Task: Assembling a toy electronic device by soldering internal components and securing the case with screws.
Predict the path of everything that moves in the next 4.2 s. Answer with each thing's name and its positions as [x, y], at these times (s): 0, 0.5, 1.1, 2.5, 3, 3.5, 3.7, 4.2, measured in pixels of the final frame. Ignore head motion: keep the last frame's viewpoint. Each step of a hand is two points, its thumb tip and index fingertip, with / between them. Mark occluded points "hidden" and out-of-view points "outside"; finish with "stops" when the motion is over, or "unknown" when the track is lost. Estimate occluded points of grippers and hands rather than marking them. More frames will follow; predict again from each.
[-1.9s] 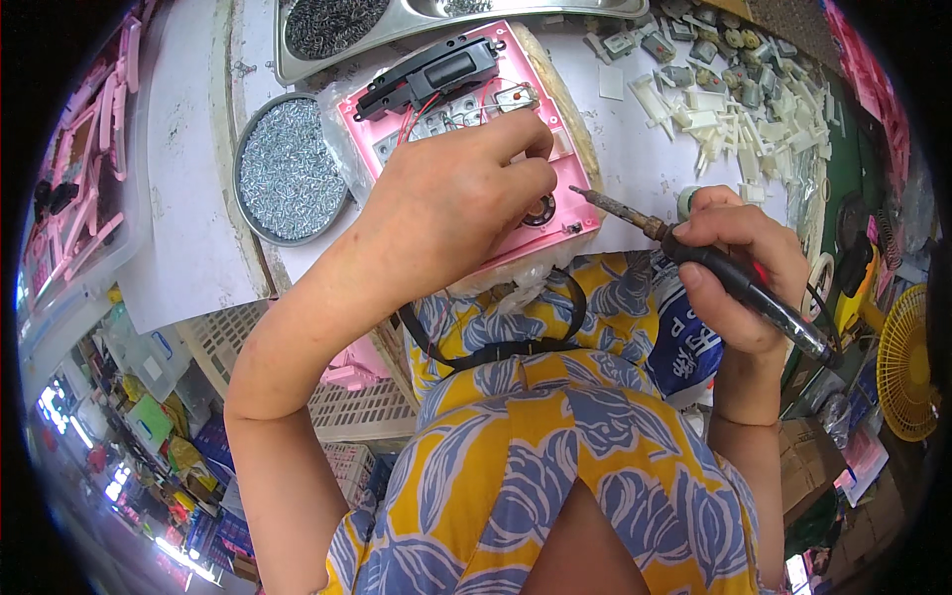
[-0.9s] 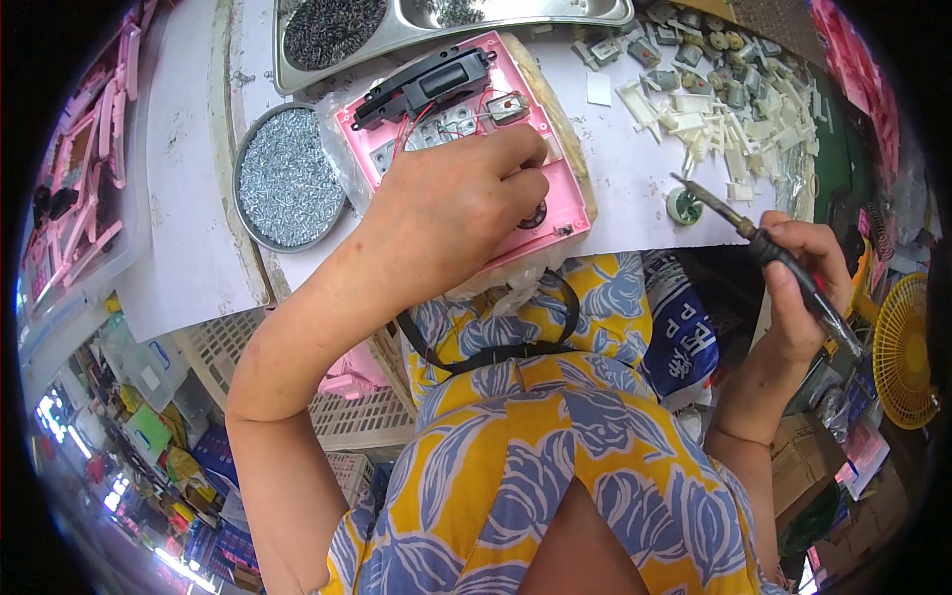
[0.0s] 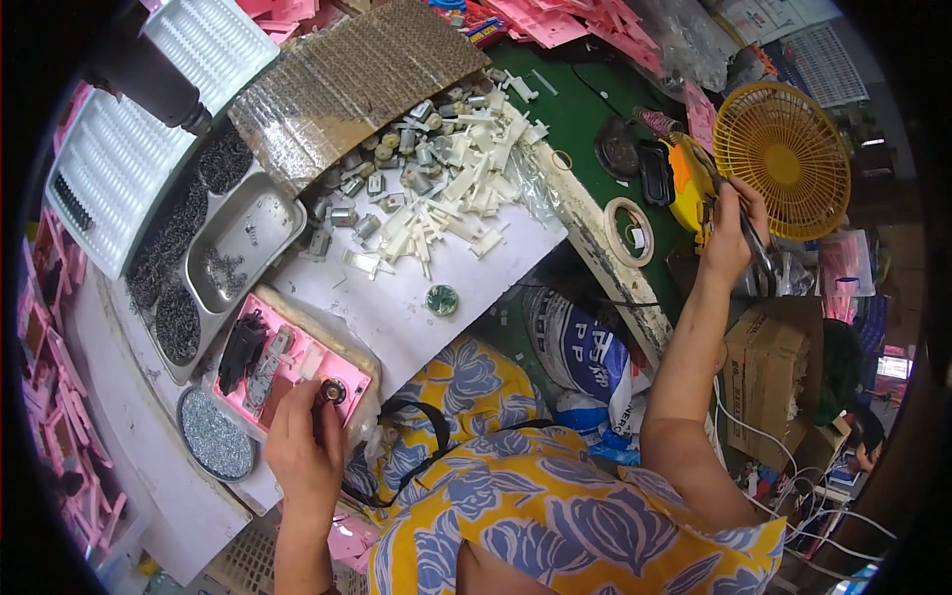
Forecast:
pink plastic back cover: hidden hidden hidden hidden [540, 10] [366, 135] [230, 330] [281, 376]
left hand: [324, 405]/[315, 381] [309, 417]/[294, 409] [280, 383]/[271, 372] [333, 427]/[289, 364] [321, 436]/[301, 368] [310, 426]/[256, 358] [256, 419]/[214, 346] [297, 422]/[225, 394]
right hand: [725, 186]/[728, 180] [498, 296]/[483, 264] [300, 343]/[305, 320] [294, 326]/[307, 313] outside unknown

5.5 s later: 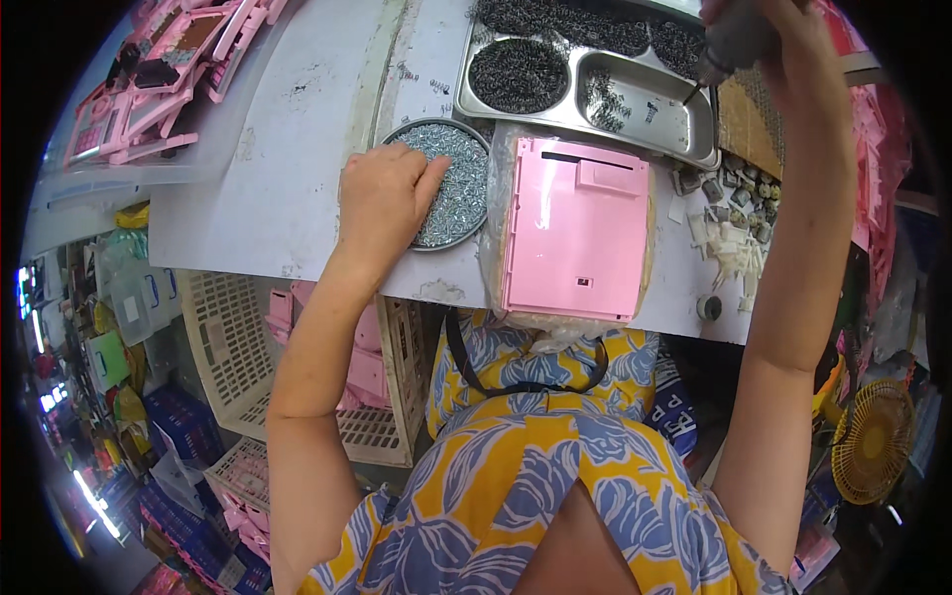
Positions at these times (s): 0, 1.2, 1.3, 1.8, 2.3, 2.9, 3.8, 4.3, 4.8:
grey electric screwdriver: [739, 37] [811, 308] [811, 320] [771, 382] [808, 382] [796, 274] [820, 340] [814, 326] [796, 144]
left hand: [439, 175]/[418, 181] [439, 157]/[416, 172] [437, 150]/[411, 169] [579, 302]/[560, 297] [605, 327]/[611, 314] [452, 188]/[443, 179] [600, 297]/[612, 286] [583, 281]/[581, 259] [439, 156]/[417, 168]
right hand: outside [768, 314]/[761, 244] [768, 330]/[762, 262] [670, 360]/[695, 327] [775, 430]/[784, 354] [717, 250]/[738, 219] [813, 388]/[824, 306] [789, 365]/[790, 287] [717, 123]/[718, 104]

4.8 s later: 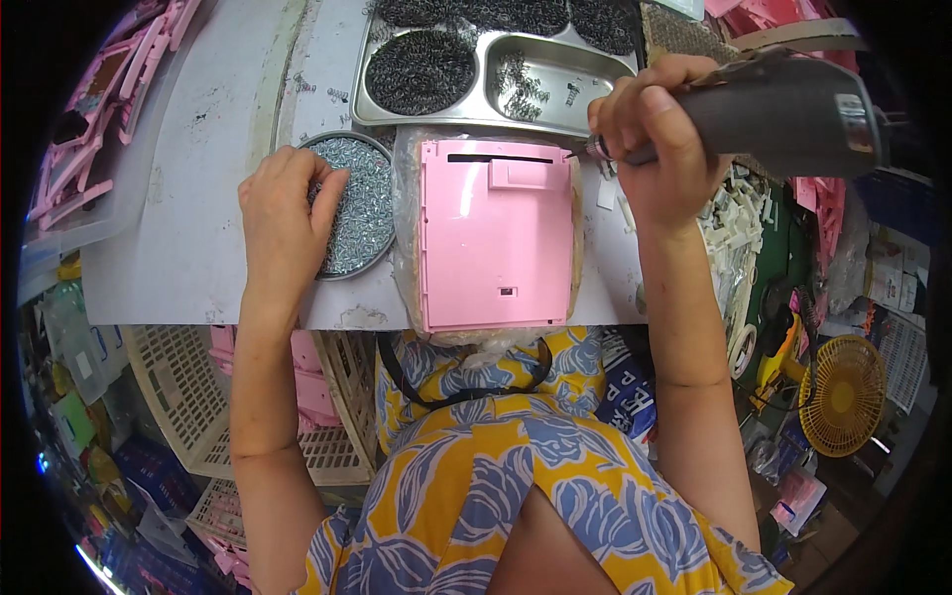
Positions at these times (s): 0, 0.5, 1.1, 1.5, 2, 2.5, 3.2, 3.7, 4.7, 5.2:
pink toy case with electronics: [495, 241] [495, 241] [495, 241] [495, 241] [495, 241] [495, 241] [495, 241] [495, 241] [528, 229] [265, 341]
pink plastic back cover: [497, 234] [497, 234] [497, 234] [497, 234] [497, 234] [497, 234] [497, 234] [497, 234] [525, 218] [261, 337]
grey electric screwdriver: [744, 119] [771, 187] [590, 29] [577, 42] [491, 174] [556, 134] [532, 121] [426, 246] [686, 247] [806, 311]
left hand: [341, 171]/[321, 188] [502, 242]/[496, 233] [368, 223]/[360, 211] [371, 197]/[361, 200] [440, 246]/[429, 237] [375, 227]/[365, 213] [370, 203]/[360, 199] [432, 262]/[418, 255] [548, 167]/[538, 120] [248, 384]/[231, 366]
right hand: [650, 102]/[650, 81] [807, 226]/[775, 113] [497, 58]/[462, 14] [407, 99]/[438, 82] [483, 216]/[441, 116] [381, 196]/[428, 157] [370, 206]/[404, 169] [409, 294]/[391, 183] [572, 325]/[566, 248] [867, 378]/[872, 303]

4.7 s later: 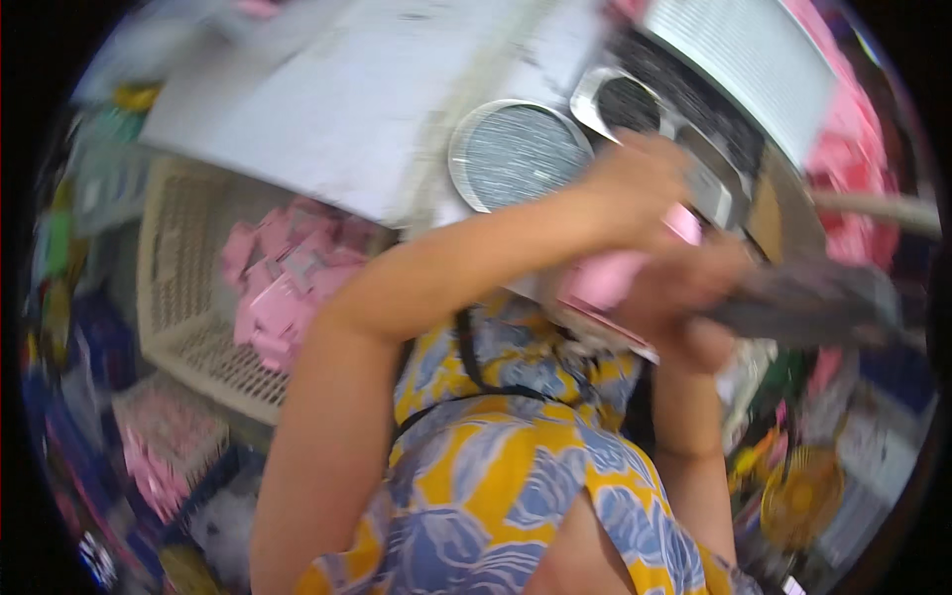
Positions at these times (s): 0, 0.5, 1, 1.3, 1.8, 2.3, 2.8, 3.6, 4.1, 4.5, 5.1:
pink toy case with electronics: [625, 271] [329, 257] hidden hidden hidden hidden hidden hidden hidden hidden hidden
pink plastic back cover: [625, 262] [327, 250] hidden hidden hidden hidden hidden hidden hidden hidden hidden
grey electric screwdriver: [781, 305] [824, 339] [829, 299] [827, 270] hidden hidden hidden hidden hidden [856, 186] [856, 186]
pink toy case with electronics: hidden hidden outside outside [694, 253] [661, 273] [645, 270] [641, 271] [631, 267] stops
left hand: [675, 231]/[682, 195] [288, 290]/[274, 264] outside outside [596, 176]/[577, 212] [601, 239]/[601, 213] [564, 336]/[584, 323] [566, 333]/[567, 326] [515, 367]/[528, 354] [553, 342]/[561, 328] [550, 340]/[564, 325]
right hand: [703, 333]/[707, 285] [858, 395]/[862, 363] [838, 328]/[823, 258] [819, 296]/[852, 261] [730, 243]/[665, 217] [646, 299]/[661, 325] [659, 295]/[668, 293] [610, 367]/[621, 335] [567, 340]/[581, 329] [664, 114]/[669, 103] outside

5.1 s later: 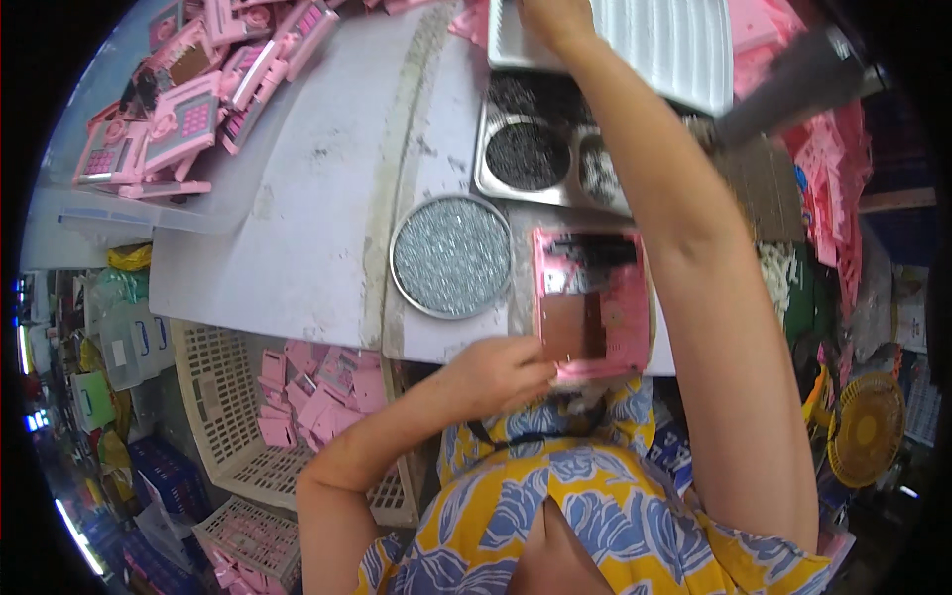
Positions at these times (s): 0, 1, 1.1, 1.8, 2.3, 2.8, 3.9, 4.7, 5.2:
white plastic latch: hidden hidden hidden [704, 289] [656, 357] [681, 346] [616, 321] stops
small grey motor: hidden hidden hidden hidden hidden hidden hidden [698, 266] [706, 329]
small metal spring: hidden hidden hidden hidden [617, 345] [653, 344] [597, 321] stops
left hand: [542, 390]/[548, 373] [524, 384]/[531, 369] [519, 382]/[529, 367] [631, 179]/[632, 164] [612, 331]/[608, 323] [595, 338]/[591, 325] [587, 357]/[596, 342] [617, 326]/[625, 305] [678, 344]/[700, 338]
right hand: outside [610, 362]/[623, 349] [606, 366]/[618, 352] [703, 296]/[706, 281] [660, 374]/[673, 346] [680, 361]/[685, 325] [638, 331]/[641, 311] [695, 274]/[699, 255] [710, 344]/[704, 316]

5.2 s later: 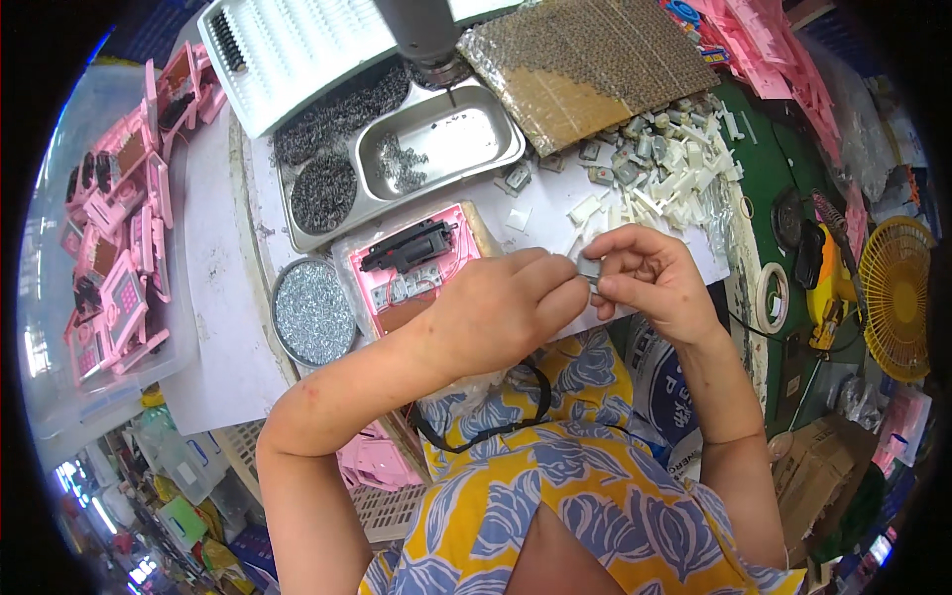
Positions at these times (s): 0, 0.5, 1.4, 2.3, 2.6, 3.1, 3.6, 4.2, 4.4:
small grey motor: [589, 271] [668, 215] [659, 232] [629, 273] [533, 333] [518, 345] [503, 368] [562, 282] [501, 272]
left hand: [555, 305]/[577, 288] [541, 76]/[544, 60] [558, 55]/[556, 40] [515, 356]/[515, 338] [515, 366]/[497, 328] [502, 366]/[483, 344] [493, 378]/[484, 360] [459, 271]/[449, 262] [393, 305]/[383, 303]
right hand: [603, 287]/[584, 252] [677, 235]/[667, 195] [663, 253]/[658, 216] [631, 300]/[623, 259] [546, 353]/[529, 305] [532, 371]/[517, 329] [524, 377]/[504, 365] [566, 298]/[557, 261] [519, 287]/[507, 256]

